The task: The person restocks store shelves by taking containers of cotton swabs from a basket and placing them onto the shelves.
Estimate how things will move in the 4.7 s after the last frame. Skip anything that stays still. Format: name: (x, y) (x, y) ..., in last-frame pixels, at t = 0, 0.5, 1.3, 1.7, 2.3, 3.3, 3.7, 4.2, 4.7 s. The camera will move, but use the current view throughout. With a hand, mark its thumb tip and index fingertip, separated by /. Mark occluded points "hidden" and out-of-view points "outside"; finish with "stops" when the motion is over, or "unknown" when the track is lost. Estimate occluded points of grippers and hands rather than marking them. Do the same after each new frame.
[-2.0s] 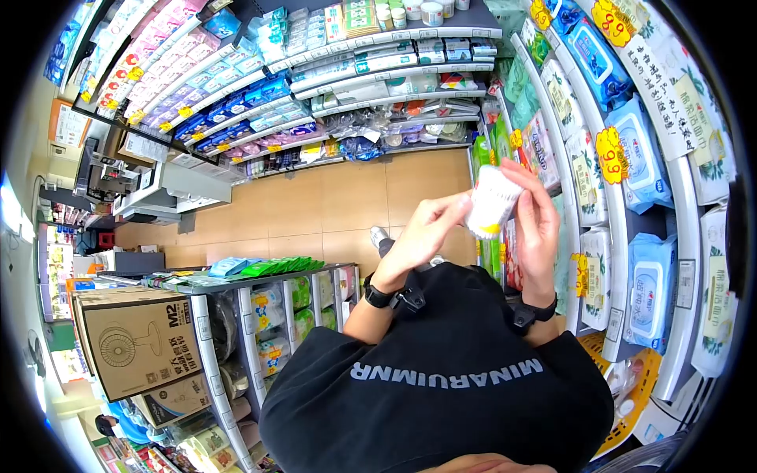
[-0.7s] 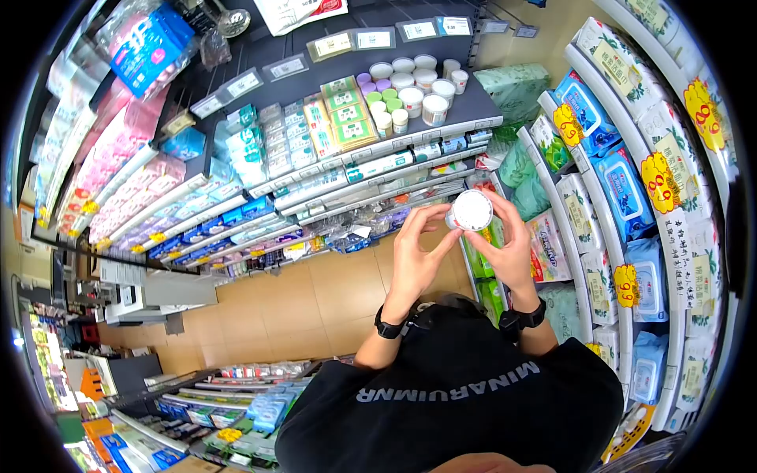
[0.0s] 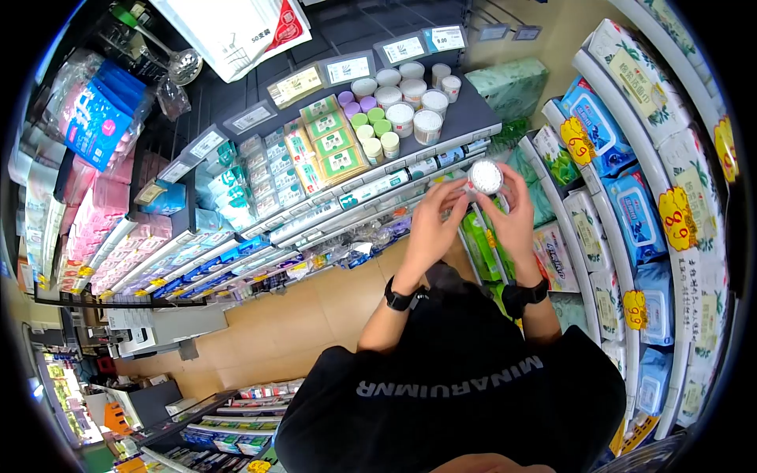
small round cotton swab container: (484, 179) (480, 112) (461, 99) stops
left hand: (465, 199)/(467, 182) (464, 119)/(466, 113) (448, 81)/(439, 72) (445, 86)/(439, 74) (457, 75)/(448, 68) (481, 290)/(483, 260) (524, 345)/(535, 317) (583, 413)/(597, 396) (584, 467)/(594, 461)
right hand: (479, 195)/(497, 164) (475, 124)/(490, 105) (457, 107)/(468, 92) (455, 107)/(467, 91) (481, 113)/(487, 94) (511, 312)/(530, 277) (534, 369)/(566, 342) (576, 429)/(604, 418) outside/(597, 471)

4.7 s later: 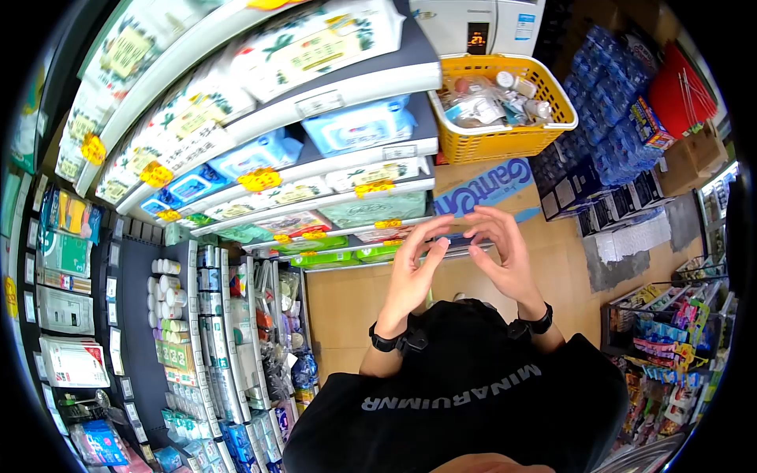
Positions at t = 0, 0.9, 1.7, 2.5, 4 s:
small round cotton swab container: hidden hidden (557, 104) (547, 115) (493, 193)
left hand: (447, 242)/(450, 219) (519, 198)/(520, 182) (546, 105)/(543, 100) (538, 105)/(537, 100) (494, 220)/(458, 209)
right hand: (471, 252)/(477, 207) (566, 196)/(572, 173) (561, 106)/(557, 100) (549, 125)/(547, 115) (479, 171)/(458, 164)

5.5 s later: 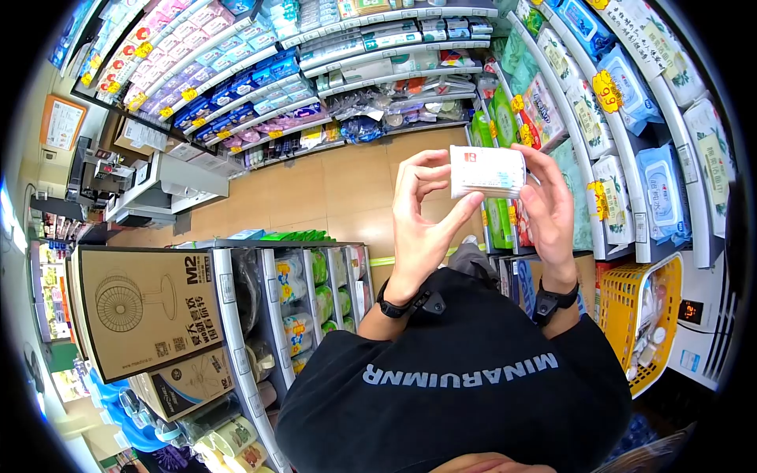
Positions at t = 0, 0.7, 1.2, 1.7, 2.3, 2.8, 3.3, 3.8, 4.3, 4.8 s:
small round cotton swab container: (487, 171) (498, 161) (492, 157) (487, 169) (491, 171) (484, 104) (478, 23) (490, 16) outside outside
left hand: (475, 196)/(446, 169) (479, 180)/(471, 151) (483, 184)/(466, 142) (446, 169)/(478, 157) (476, 185)/(483, 163) (485, 133)/(470, 98) (477, 41)/(463, 15) (487, 28)/(478, 10) outside outside
right hand: (521, 189)/(520, 147) (501, 194)/(522, 141) (507, 189)/(517, 138) (515, 181)/(520, 143) (512, 183)/(504, 160) (487, 121)/(501, 82) (479, 33)/(489, 9) (492, 23)/(502, 9) outside outside

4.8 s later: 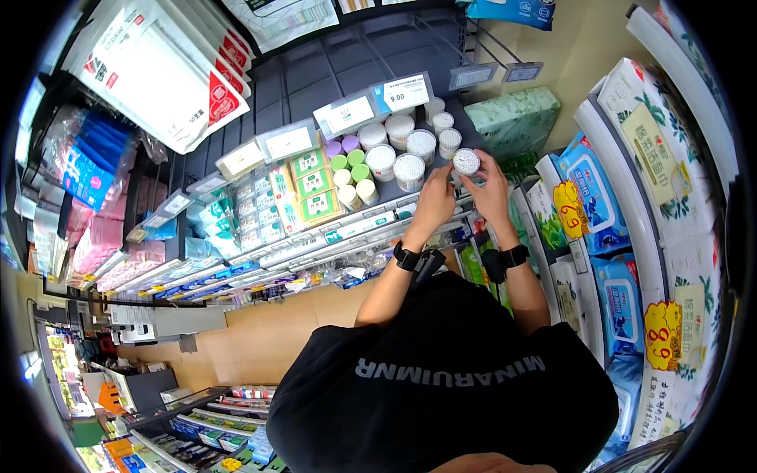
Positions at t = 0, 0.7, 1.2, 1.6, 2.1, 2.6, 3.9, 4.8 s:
left hand: (447, 186)/(451, 163) (450, 174)/(445, 157) (455, 179)/(447, 160) (453, 180)/(447, 161) (451, 187)/(449, 171) (423, 281)/(429, 261) (409, 459)/(417, 445) outside
right hand: (462, 175)/(476, 151) (453, 167)/(464, 146) (458, 168)/(468, 146) (459, 171)/(471, 144) (472, 185)/(481, 160) (480, 287)/(485, 257) (454, 470)/(465, 452) outside

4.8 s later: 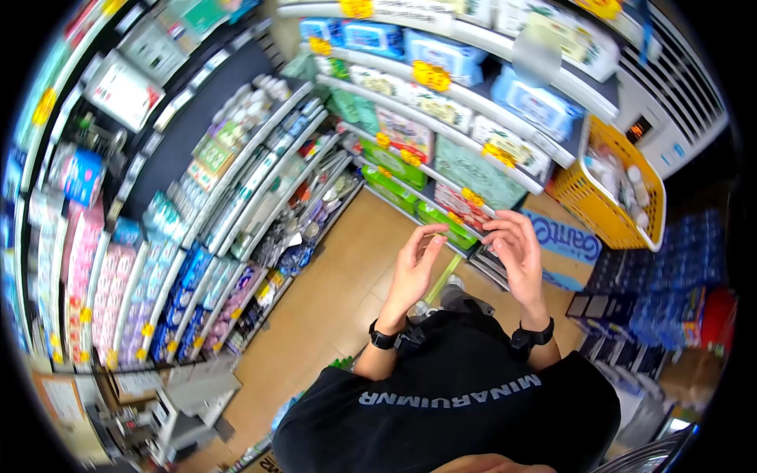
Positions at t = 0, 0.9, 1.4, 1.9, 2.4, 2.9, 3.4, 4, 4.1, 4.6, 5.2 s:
small round cotton swab container: (633, 174) (633, 174) (633, 174) (635, 176) (636, 174) (657, 180) (648, 186) (609, 186) (601, 192) (530, 222) (449, 244)
left hand: (441, 238)/(447, 228) (633, 234)/(632, 228) (657, 191)/(651, 175) (635, 186)/(634, 162) (636, 183)/(636, 166) (655, 191)/(657, 169) (647, 208)/(650, 180) (615, 222)/(617, 190) (605, 222)/(598, 190) (532, 244)/(502, 226) (451, 269)/(414, 263)
right hand: (496, 240)/(498, 213) (646, 269)/(651, 255) (670, 255)/(674, 244) (670, 249)/(674, 237) (670, 244)/(673, 233) (662, 226)/(668, 213) (651, 212)/(660, 187) (621, 202)/(611, 179) (614, 202)/(602, 180) (557, 211)/(529, 193) (477, 225)/(444, 211)

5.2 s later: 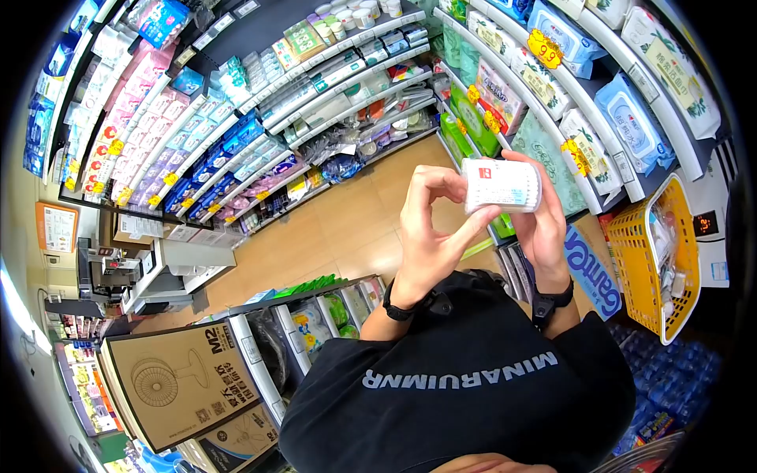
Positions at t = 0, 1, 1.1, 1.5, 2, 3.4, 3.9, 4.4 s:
small round cotton swab container: (502, 186) (442, 172) (443, 175) (437, 170) (436, 173) (409, 21) (402, 7) outside
left hand: (492, 211)/(459, 182) (432, 194)/(412, 154) (433, 197)/(415, 156) (412, 189)/(416, 162) (399, 194)/(406, 172) (411, 40)/(394, 23) (404, 20)/(393, 10) (391, 1)/outside
right hand: (537, 182)/(510, 154) (469, 173)/(461, 145) (473, 173)/(464, 147) (463, 184)/(473, 147) (458, 192)/(470, 154) (412, 32)/(416, 6) (401, 9)/outside outside

